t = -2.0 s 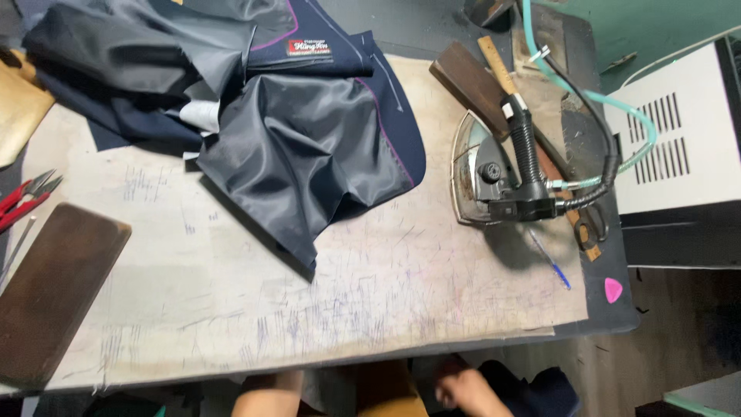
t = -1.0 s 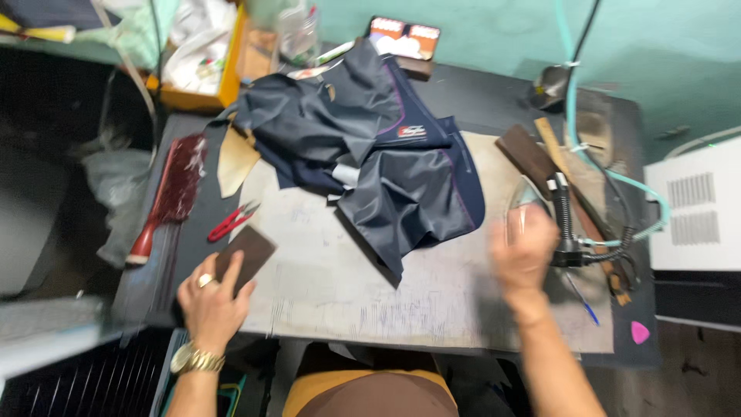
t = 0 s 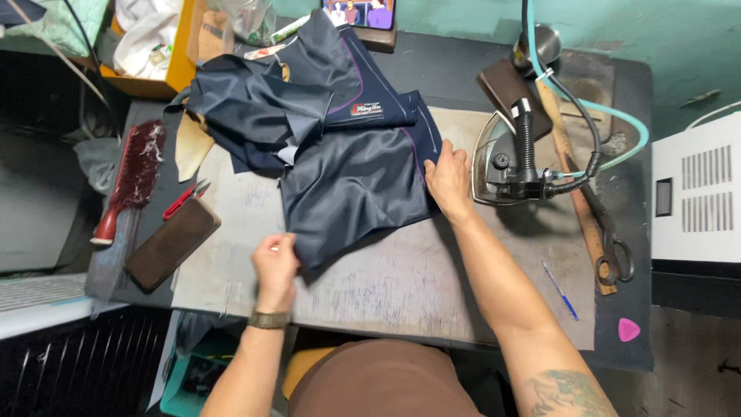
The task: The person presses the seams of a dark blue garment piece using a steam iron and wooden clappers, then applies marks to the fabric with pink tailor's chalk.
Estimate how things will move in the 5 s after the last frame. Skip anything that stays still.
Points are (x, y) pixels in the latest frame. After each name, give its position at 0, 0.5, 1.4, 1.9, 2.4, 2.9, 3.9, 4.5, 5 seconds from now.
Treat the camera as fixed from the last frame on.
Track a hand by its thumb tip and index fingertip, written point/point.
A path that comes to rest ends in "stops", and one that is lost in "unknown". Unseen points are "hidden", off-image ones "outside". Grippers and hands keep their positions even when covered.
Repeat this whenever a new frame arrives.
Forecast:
dark blue garment piece with satin lining: (324, 145) (337, 173) (324, 173) (317, 160) (298, 172) (301, 176) (324, 164) (330, 175) (319, 167)
flat brown wooden clapper: (173, 243) (173, 243) (173, 243) (173, 243) (173, 243) (173, 243) (173, 243) (173, 243) (152, 232)
left hand: (294, 237)/(295, 235) (268, 276)/(263, 273) (253, 175)/(259, 178) (269, 178)/(274, 176) (210, 190)/(216, 200) (218, 247)/(225, 254) (258, 185)/(261, 175) (195, 257)/(182, 249) (167, 243)/(142, 221)
right hand: (429, 164)/(446, 145) (425, 265)/(447, 241) (371, 159)/(366, 148) (289, 172)/(298, 158) (275, 262)/(268, 257) (326, 238)/(325, 233) (436, 235)/(464, 227) (446, 260)/(471, 252) (238, 267)/(233, 248)

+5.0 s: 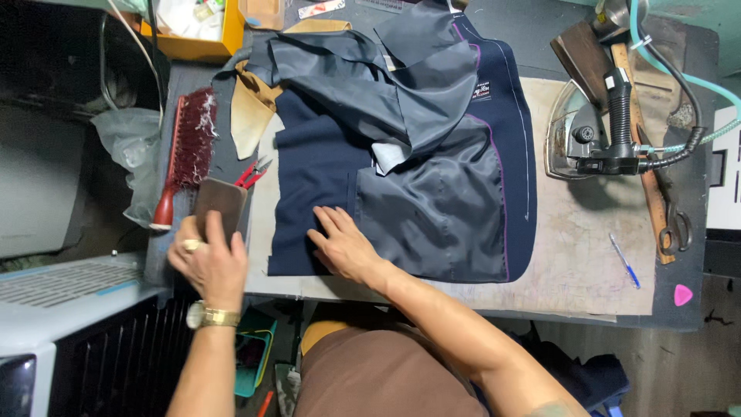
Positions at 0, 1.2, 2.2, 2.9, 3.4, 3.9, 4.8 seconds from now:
dark blue garment piece with satin lining: (399, 145) (395, 150) (400, 162) (402, 157) (401, 149) (401, 155) (395, 173)
left hand: (243, 232)/(221, 210) (336, 217)/(344, 201) (339, 255)/(338, 245) (357, 209)/(349, 216) (385, 212)/(382, 183) (336, 255)/(339, 237) (347, 274)/(350, 259)
right hand: (317, 253)/(312, 235) (520, 228)/(536, 218) (522, 244)/(544, 232) (516, 196)/(538, 184) (522, 181)/(540, 169) (375, 243)/(377, 232) (365, 282)/(361, 274)

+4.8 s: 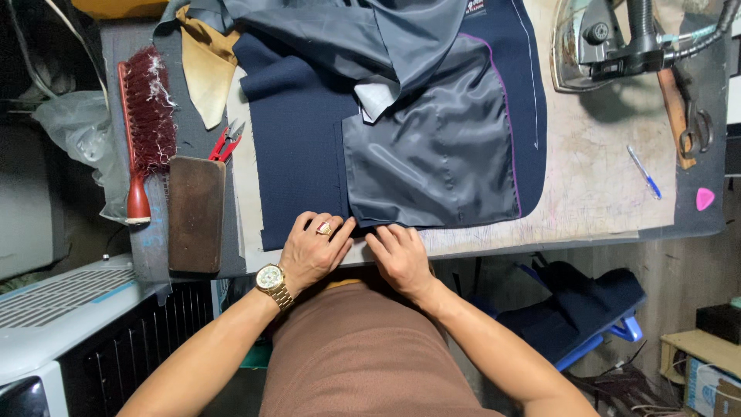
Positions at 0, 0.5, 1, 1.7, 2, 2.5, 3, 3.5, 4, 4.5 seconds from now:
left hand: (353, 237)/(354, 220) (346, 234)/(345, 229) (332, 190)/(337, 167) (345, 157)/(351, 135) (336, 204)/(338, 190) (358, 190)/(355, 191) (354, 195)/(345, 207) (378, 214)/(377, 180) (390, 175)/(390, 150) (425, 5)/outside
right hand: (374, 242)/(368, 235) (367, 238)/(361, 233) (361, 266)/(359, 260) (381, 260)/(381, 251) (393, 236)/(393, 230) (531, 169)/(558, 161) (530, 174)/(549, 164) (514, 174)/(532, 165) (443, 184)/(459, 166) (426, 136)/(430, 121)

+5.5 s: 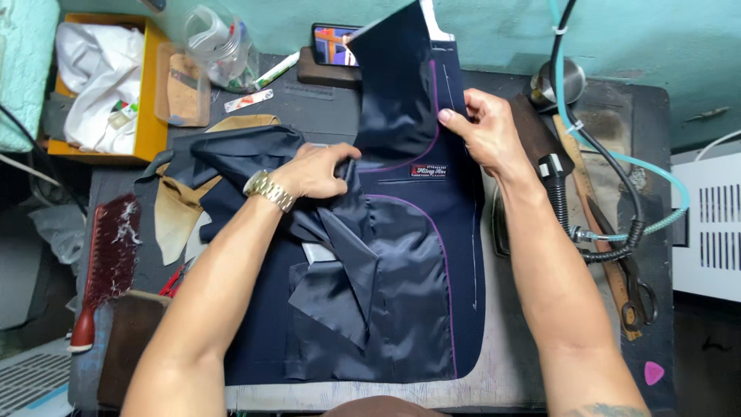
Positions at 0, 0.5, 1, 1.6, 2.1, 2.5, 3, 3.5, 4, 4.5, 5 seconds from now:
dark blue garment piece with satin lining: (353, 226) (350, 232) (342, 237) (336, 235) stops
left hand: (340, 184)/(357, 156) (314, 161)/(313, 148) (303, 264)/(310, 256) (298, 302)/(301, 282) (358, 345)/(362, 326) (341, 362)/(345, 353) (390, 314)/(398, 300) (376, 208)/(382, 188) (378, 199)/(382, 172) (397, 231)/(408, 208) (406, 267)/(417, 251)
right hand: (443, 113)/(449, 112) (459, 123)/(467, 107) (376, 255)/(381, 240) (412, 326)/(421, 310) (400, 395)/(404, 381) outside (411, 338)/(417, 330) (402, 265)/(414, 249) (447, 341)/(446, 333) (412, 416)/(414, 414) (436, 406)/(435, 395)

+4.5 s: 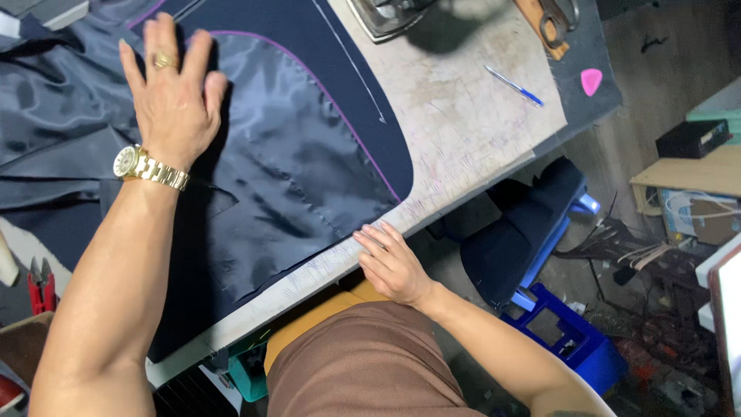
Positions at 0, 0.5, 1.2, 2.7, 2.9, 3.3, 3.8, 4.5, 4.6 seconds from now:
thick dark wooden clapper: outside outside outside outside outside outside outside (257, 111) (269, 108)
left hand: (217, 80)/(206, 38) (251, 117)/(245, 85) (260, 172)/(257, 159) (211, 116)/(190, 80) (228, 138)/(213, 104) (245, 153)/(231, 124) (180, 130)/(169, 101) (249, 235)/(237, 212) (253, 252)/(243, 229)
right hand: (361, 261)/(362, 258) (377, 239)/(372, 230) (348, 262)/(339, 254) (343, 159)/(341, 148) outside outside outside (272, 149)/(239, 128) (269, 234)/(260, 224)

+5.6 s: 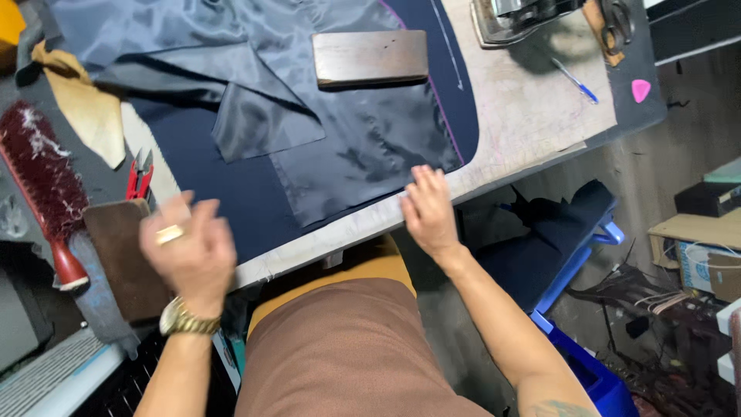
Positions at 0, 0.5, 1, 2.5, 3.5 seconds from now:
dark blue garment piece with satin lining: (284, 104) (284, 104) (284, 104) (265, 116) (269, 118)
flat brown wooden clapper: (125, 262) (128, 253) (393, 158) (419, 146) (419, 146)
left hand: (222, 221)/(217, 207) (173, 249)/(110, 241) (374, 182)/(424, 155) (351, 207)/(346, 198) (345, 200)/(340, 203)
right hand: (401, 197)/(404, 186) (419, 166)/(440, 145) (442, 161)/(459, 143) (374, 207)/(374, 202) (363, 197)/(362, 196)

